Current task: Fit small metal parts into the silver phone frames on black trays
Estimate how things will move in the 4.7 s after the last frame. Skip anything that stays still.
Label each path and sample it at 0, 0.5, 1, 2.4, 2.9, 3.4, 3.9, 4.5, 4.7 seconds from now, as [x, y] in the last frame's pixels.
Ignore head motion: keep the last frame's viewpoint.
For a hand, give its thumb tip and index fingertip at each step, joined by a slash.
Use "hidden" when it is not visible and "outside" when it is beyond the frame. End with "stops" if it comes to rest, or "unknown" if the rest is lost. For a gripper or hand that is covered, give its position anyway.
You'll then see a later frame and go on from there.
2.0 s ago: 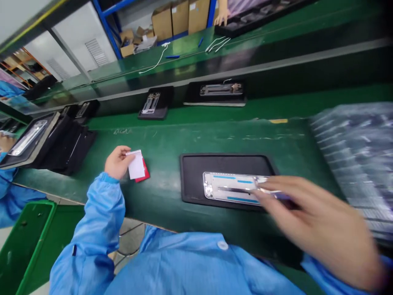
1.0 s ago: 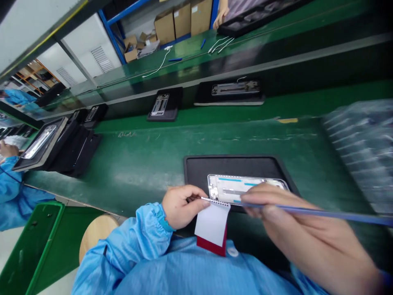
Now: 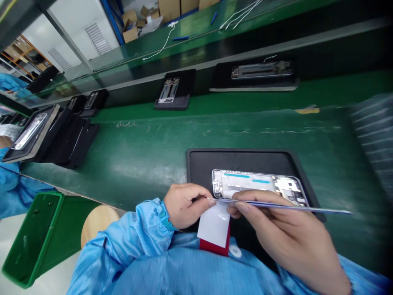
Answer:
white and red adhesive sheet: [214, 227] [174, 181] [147, 162] [139, 151] stops
purple plastic pry tool: [282, 206] [255, 174] [251, 187] hidden outside outside [355, 265] [297, 220] [274, 221]
silver phone frame: [259, 188] [259, 188] [259, 188] [259, 188] [259, 188] [259, 188] [259, 188] [250, 190] [242, 201]
left hand: [216, 200]/[214, 202] [165, 165]/[164, 164] [138, 152]/[136, 150] [131, 141]/[127, 140] [192, 170]/[193, 165] [275, 208]/[269, 192] [291, 217]/[260, 195] [246, 209]/[240, 181] [233, 220]/[231, 187]
right hand: [238, 198]/[229, 203] [227, 178]/[228, 185] [226, 185]/[224, 187] outside outside unknown

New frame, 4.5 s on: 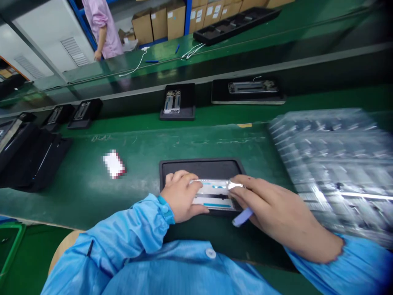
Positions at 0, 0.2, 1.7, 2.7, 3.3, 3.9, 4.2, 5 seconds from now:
purple plastic pry tool: [243, 216] [229, 219] [218, 204] [217, 210] [233, 204] [251, 198] [247, 203] [249, 204]
silver phone frame: [212, 194] [207, 205] stops
left hand: [210, 212]/[204, 187] [201, 224]/[198, 193] [200, 224]/[200, 194] [200, 224]/[199, 194] [199, 221]/[197, 194] stops
right hand: [236, 195]/[228, 190] [222, 198]/[217, 196] [221, 196]/[213, 194] [222, 203]/[211, 195] unknown

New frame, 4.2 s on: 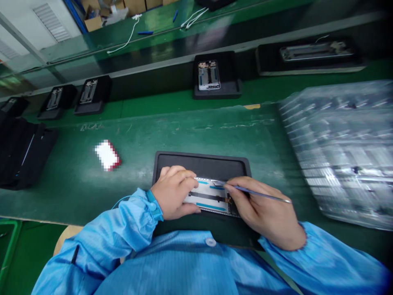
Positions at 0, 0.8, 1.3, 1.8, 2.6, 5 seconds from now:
purple plastic pry tool: [255, 193] [257, 194] [257, 194] [258, 191] [310, 165] [172, 184]
left hand: [201, 212]/[197, 186] [201, 212]/[197, 186] [201, 212]/[197, 187] [201, 212]/[198, 187] [201, 214]/[195, 190] [103, 152]/[93, 146]
right hand: [228, 184]/[225, 185] [227, 185]/[224, 186] [227, 185]/[225, 187] [228, 183]/[224, 184] [255, 166]/[248, 167] [178, 192]/[170, 177]

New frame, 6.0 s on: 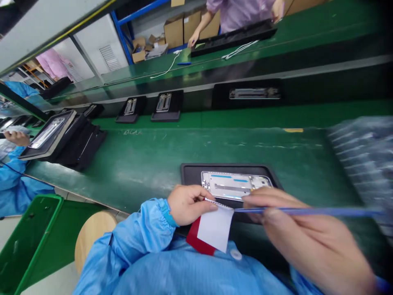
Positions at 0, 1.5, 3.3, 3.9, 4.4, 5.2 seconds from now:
white and red adhesive sheet: [212, 229] [157, 171] [146, 150] stops
purple plastic pry tool: [307, 211] [232, 175] outside outside outside [305, 197]
left hand: [220, 208]/[214, 202] [151, 160]/[149, 158] unknown
right hand: [255, 201]/[238, 200] [214, 178]/[215, 184] outside outside unknown

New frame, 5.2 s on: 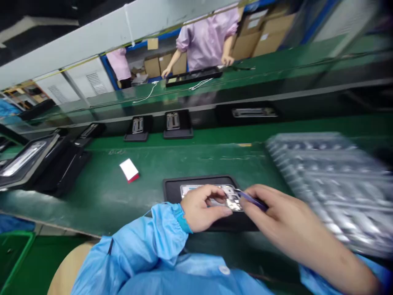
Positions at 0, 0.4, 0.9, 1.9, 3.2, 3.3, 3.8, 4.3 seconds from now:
purple plastic pry tool: [252, 200] [230, 204] [238, 212] [223, 216] [255, 203] [258, 202] [250, 208] [250, 209]
silver phone frame: [212, 196] [212, 196] [212, 196] [215, 221] stops
small dark metal part with wire: [233, 193] [216, 200] [213, 208] hidden [240, 221] [240, 221] hidden hidden
left hand: [235, 214]/[224, 196] [216, 204]/[212, 201] [216, 213]/[212, 202] [208, 235]/[212, 209] [207, 235]/[209, 207] stops
right hand: [243, 197]/[246, 204] [223, 203]/[225, 209] [213, 208]/[212, 212] [231, 211]/[220, 207] unknown

